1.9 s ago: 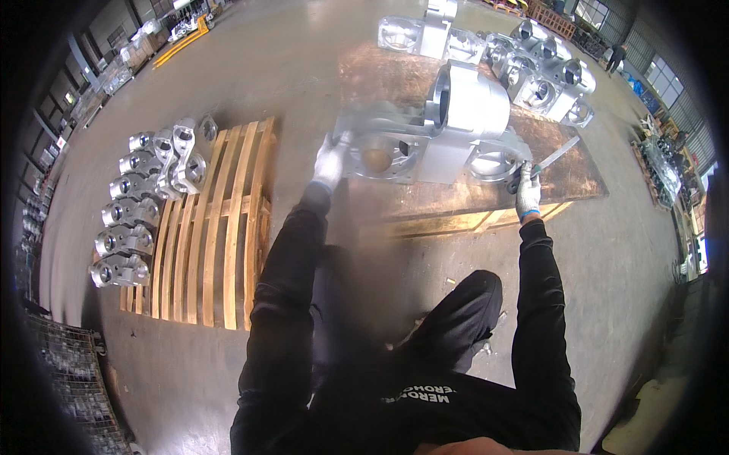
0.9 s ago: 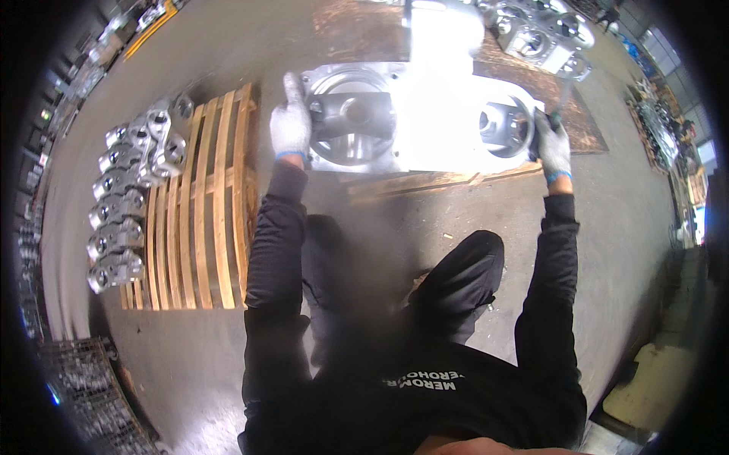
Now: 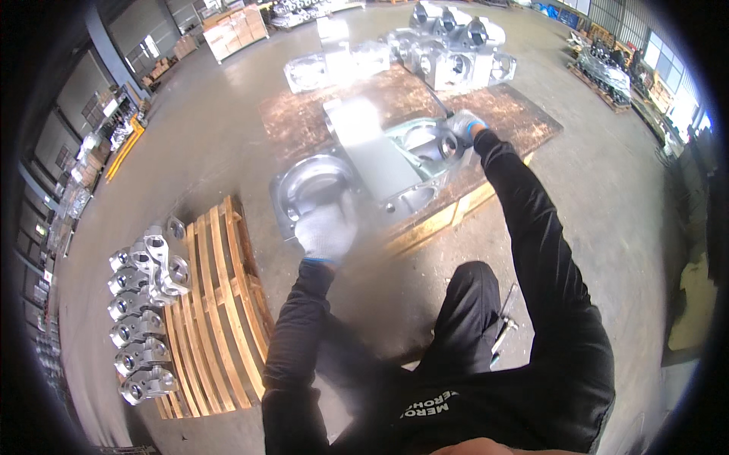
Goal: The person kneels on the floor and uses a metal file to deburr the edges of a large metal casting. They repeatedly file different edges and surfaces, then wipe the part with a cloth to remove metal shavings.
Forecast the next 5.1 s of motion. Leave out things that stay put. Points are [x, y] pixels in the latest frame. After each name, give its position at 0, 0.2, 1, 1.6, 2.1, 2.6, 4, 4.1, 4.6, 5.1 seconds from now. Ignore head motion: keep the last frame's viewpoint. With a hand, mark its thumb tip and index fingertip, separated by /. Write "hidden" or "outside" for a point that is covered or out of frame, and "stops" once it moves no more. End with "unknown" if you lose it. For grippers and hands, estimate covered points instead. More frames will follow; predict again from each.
large silver metal casting: [374, 171] [379, 173] [380, 182] stops
metal hand file: [439, 104] [446, 110] [488, 176] [464, 140] [463, 133] [449, 131] [474, 174] [464, 158] [433, 191] [424, 176]
left hand: [347, 189]/[337, 198] [337, 193]/[331, 214] [321, 203]/[313, 216] [324, 213]/[319, 218] [332, 205]/[325, 220] [333, 203]/[331, 216] [333, 198]/[328, 217] [333, 197]/[328, 216] [335, 197]/[331, 217] [339, 193]/[333, 215]
right hand: [438, 126]/[446, 128] [450, 131]/[460, 142] [519, 208]/[509, 192] [491, 166]/[482, 153] [494, 147]/[488, 137] [456, 135]/[452, 135] [486, 202]/[485, 181] [480, 202]/[479, 183] [448, 230]/[444, 203] [428, 221]/[429, 196]

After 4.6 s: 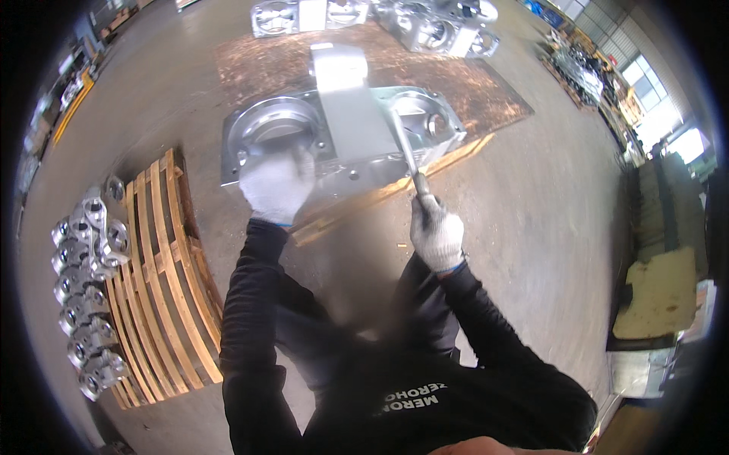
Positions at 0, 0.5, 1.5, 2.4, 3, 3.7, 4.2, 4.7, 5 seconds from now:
large silver metal casting: [353, 132] [349, 135] [333, 140] [320, 139] [318, 140] [318, 138] [321, 142] [328, 149] [320, 170]
metal hand file: [407, 150] [401, 132] [353, 96] [280, 91] [255, 98] [245, 104] [234, 122] [228, 168] [230, 179]
left hand: [298, 145]/[290, 169] [303, 141]/[292, 167] [308, 145]/[299, 164] [312, 144]/[308, 145] [313, 144]/[306, 152] [316, 145]/[310, 153] [314, 145]/[307, 155] [331, 156]/[309, 145] [310, 233]/[305, 202]
right hand: [419, 194]/[418, 164] [401, 181]/[403, 155] [380, 113]/[370, 102] [285, 96]/[266, 94] [263, 107]/[261, 99] [254, 107]/[257, 98] [255, 112]/[244, 112] [265, 146]/[253, 154] [270, 169]/[248, 169]

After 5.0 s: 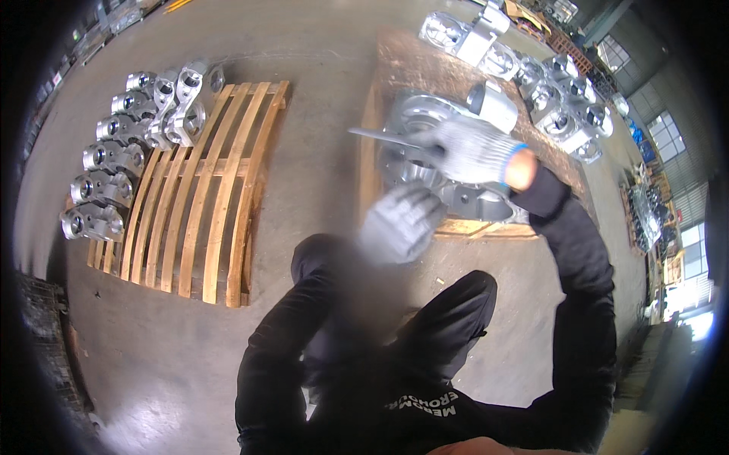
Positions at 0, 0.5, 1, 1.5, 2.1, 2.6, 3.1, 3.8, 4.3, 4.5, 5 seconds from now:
large silver metal casting: [473, 180] [486, 169] [483, 170] [485, 168] [483, 166] [498, 173] [493, 173] stops
metal hand file: [390, 138] [373, 193] [372, 175] [369, 203] [435, 239] [473, 226] [486, 229] [475, 220] [475, 232] [479, 215] [461, 205]
left hand: [431, 221]/[449, 195] [430, 142]/[413, 136] [424, 135]/[420, 126] [426, 139]/[423, 126] [432, 153]/[412, 143] [450, 151]/[440, 143] [460, 147]/[457, 140] [533, 335]/[628, 315] unknown
right hand: [432, 153]/[408, 141] [379, 205]/[371, 207] [383, 174]/[372, 179] [378, 222]/[370, 221] [449, 284]/[454, 260] [471, 280]/[485, 250] [501, 266]/[499, 249] [489, 257]/[485, 239] [483, 229]/[485, 211] [486, 255]/[489, 238] [460, 257]/[468, 234]

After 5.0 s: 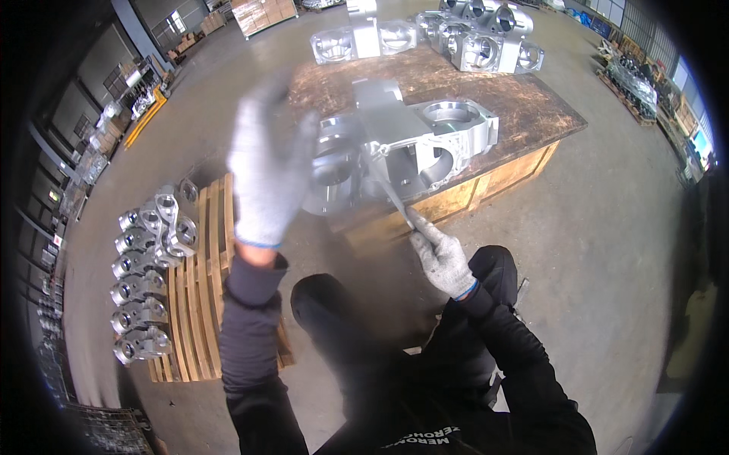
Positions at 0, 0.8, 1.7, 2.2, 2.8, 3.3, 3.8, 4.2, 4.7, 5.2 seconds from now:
large silver metal casting: [396, 139] [393, 144] [395, 142] [395, 141] [403, 146] [419, 144] [402, 145] [384, 154] [390, 164] [390, 168]
metal hand file: [391, 192] [374, 198] [370, 192] [419, 218] [436, 198] [391, 181] [395, 179] [389, 157] [415, 152] [425, 156]
left hand: [306, 116]/[289, 75] [322, 140]/[317, 157] [323, 138]/[318, 151] [318, 141]/[315, 145] [427, 201]/[431, 212] [338, 141]/[328, 135] [324, 131]/[315, 139] [331, 128]/[317, 139] [335, 134]/[325, 141] [339, 137]/[329, 141]
right hand: [419, 239]/[414, 214] [397, 243]/[390, 215] [398, 236]/[392, 209] [441, 260]/[441, 234] [439, 226]/[439, 218] [394, 202]/[390, 193] [394, 197]/[386, 196] [388, 166]/[385, 162] [417, 161]/[416, 145] [462, 200]/[438, 184]

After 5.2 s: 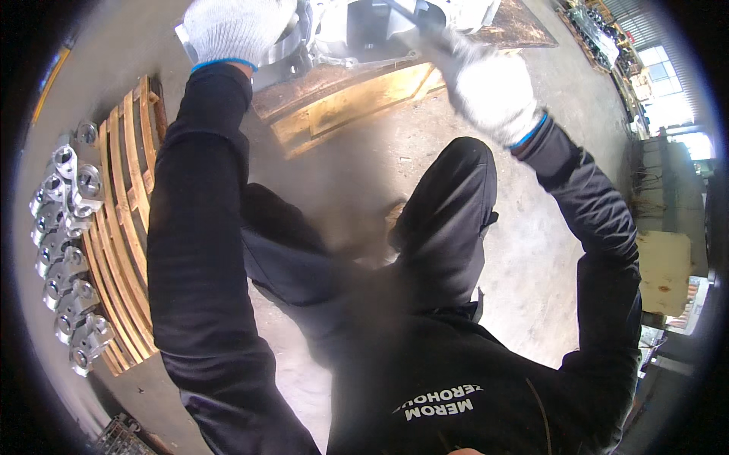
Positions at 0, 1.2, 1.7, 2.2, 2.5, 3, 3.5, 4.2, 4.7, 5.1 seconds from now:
large silver metal casting: [359, 20] [361, 13] [355, 10] [357, 15] [360, 15] [360, 13] [359, 6] [358, 10] [362, 1] outside
metal hand file: [408, 15] [427, 24] [424, 36] [419, 27] [421, 30] [420, 18] [415, 17] [416, 35] [417, 27] [425, 49]
left hand: outside outside outside outside outside outside outside outside/[276, 3] outside [436, 85]/[422, 62]
right hand: [452, 77]/[424, 51] [434, 62]/[431, 48] [413, 79]/[414, 46] [422, 55]/[421, 39] [410, 72]/[413, 42] [417, 59]/[413, 39] [419, 61]/[419, 37] [411, 64]/[413, 37] [418, 70]/[417, 44] [443, 99]/[430, 98]

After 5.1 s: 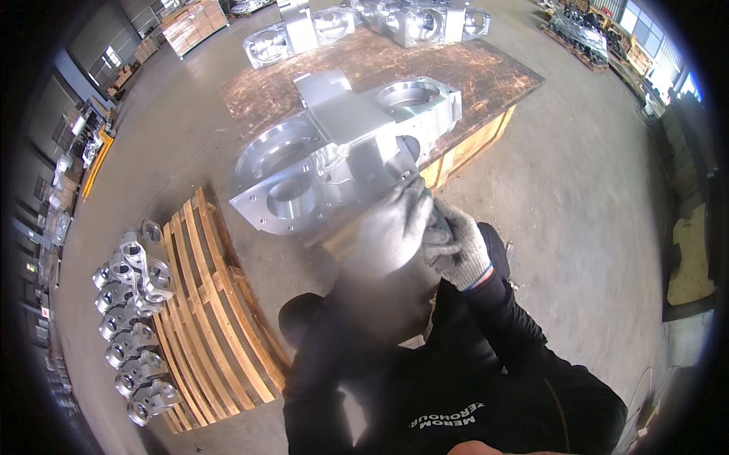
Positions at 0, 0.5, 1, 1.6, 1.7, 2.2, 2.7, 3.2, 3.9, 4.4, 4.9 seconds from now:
large silver metal casting: [353, 139] [353, 139] [353, 139] [353, 139] [353, 139] [353, 139] [352, 144] [357, 163] [354, 153] [354, 137] [344, 144]
metal hand file: [410, 171] [409, 160] [414, 166] [413, 162] [407, 153] [419, 163] [410, 161] [400, 136] [420, 149] [411, 152] [346, 229]
left hand: [421, 204]/[411, 183] [429, 183]/[418, 183] [432, 191]/[424, 177] [433, 185]/[423, 183] [429, 177]/[418, 181] [408, 180]/[396, 169] [306, 140]/[288, 159] [304, 161]/[293, 154] [323, 155]/[293, 146] [328, 155]/[305, 140] [301, 154]/[276, 154]
right hand: [437, 205]/[425, 209] [436, 191]/[430, 196] [446, 195]/[427, 185] [435, 183]/[420, 178] [432, 175]/[418, 165] [424, 175]/[418, 178] [418, 158]/[431, 172] [411, 169]/[408, 177] [435, 167]/[430, 184] [412, 185]/[411, 191] [375, 271]/[367, 241]

